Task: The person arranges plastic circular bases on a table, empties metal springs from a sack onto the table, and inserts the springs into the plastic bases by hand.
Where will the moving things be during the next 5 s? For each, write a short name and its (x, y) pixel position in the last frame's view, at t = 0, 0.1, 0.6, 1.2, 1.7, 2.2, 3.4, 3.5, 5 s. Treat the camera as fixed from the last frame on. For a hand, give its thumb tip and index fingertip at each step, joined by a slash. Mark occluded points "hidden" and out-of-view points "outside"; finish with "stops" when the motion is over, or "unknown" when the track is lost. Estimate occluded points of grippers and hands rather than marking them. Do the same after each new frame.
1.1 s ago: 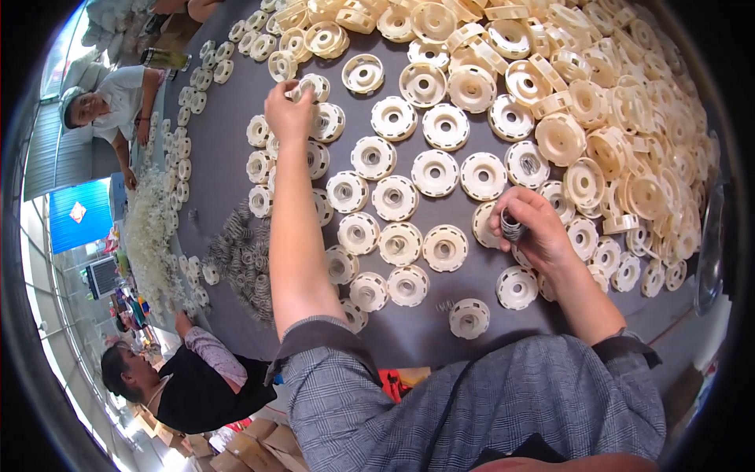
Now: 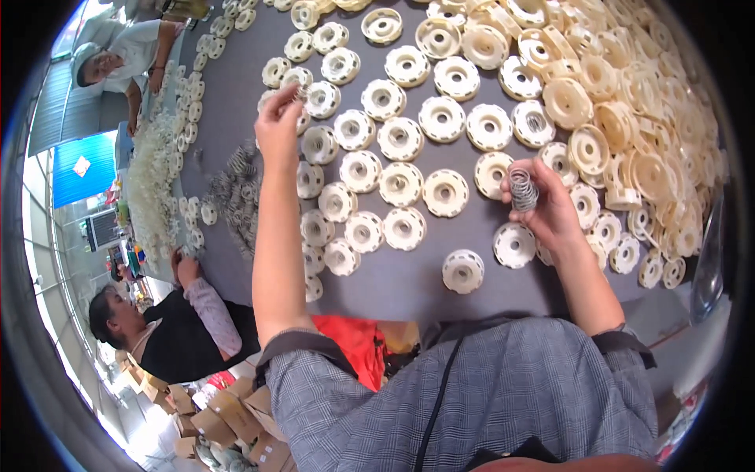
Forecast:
bunch of metal springs: (523, 190) (512, 183) (501, 168) (490, 200) (564, 177) (535, 181) (586, 207) (561, 213) hidden
metal coil spring: (298, 92) (283, 67) (289, 47) (308, 44) stops
metal coil spring: hidden hidden hidden (456, 207) (294, 133) (266, 77) (331, 53) stops
metal coil spring: hidden hidden hidden hidden hidden hidden (432, 225) (443, 223) (420, 124)
left hand: (312, 105)/(304, 91) (287, 71)/(281, 62) (293, 44)/(287, 40) (464, 210)/(474, 186) (280, 125)/(305, 127) (269, 74)/(262, 68) (441, 211)/(458, 248) (443, 210)/(461, 247) (430, 130)/(427, 120)
right hand: (540, 162)/(517, 169) (529, 169)/(506, 164) (512, 162)/(496, 151) (481, 203)/(475, 188) (548, 175)/(556, 158) (523, 182)/(530, 165) (583, 198)/(577, 195) (567, 202)/(560, 198) (465, 286)/(470, 281)

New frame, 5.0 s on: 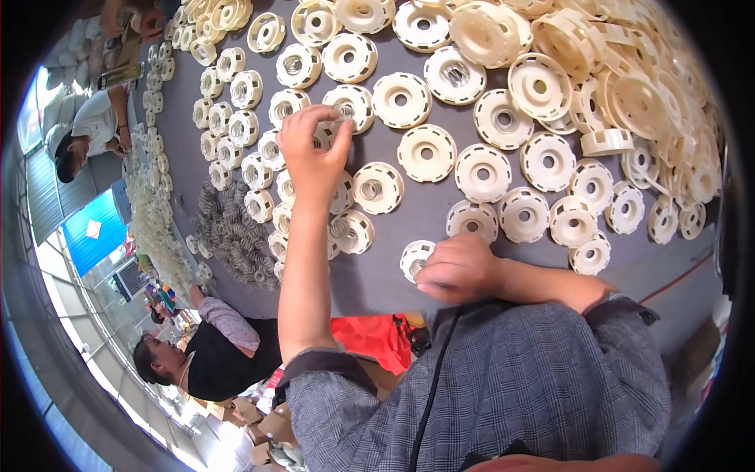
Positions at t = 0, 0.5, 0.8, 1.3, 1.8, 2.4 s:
metal coil spring: hidden (292, 68) (264, 70) (288, 72) (289, 187) (338, 194)
left hand: (344, 123)/(334, 117) (285, 73)/(281, 60) (267, 70)/(260, 66) (293, 72)/(287, 68) (309, 170)/(296, 168) (359, 193)/(336, 162)
right hand: (421, 285)/(424, 280) (427, 286)/(429, 279) (427, 284)/(429, 277) (429, 284)/(432, 275) (433, 267)/(432, 263) (428, 271)/(426, 268)

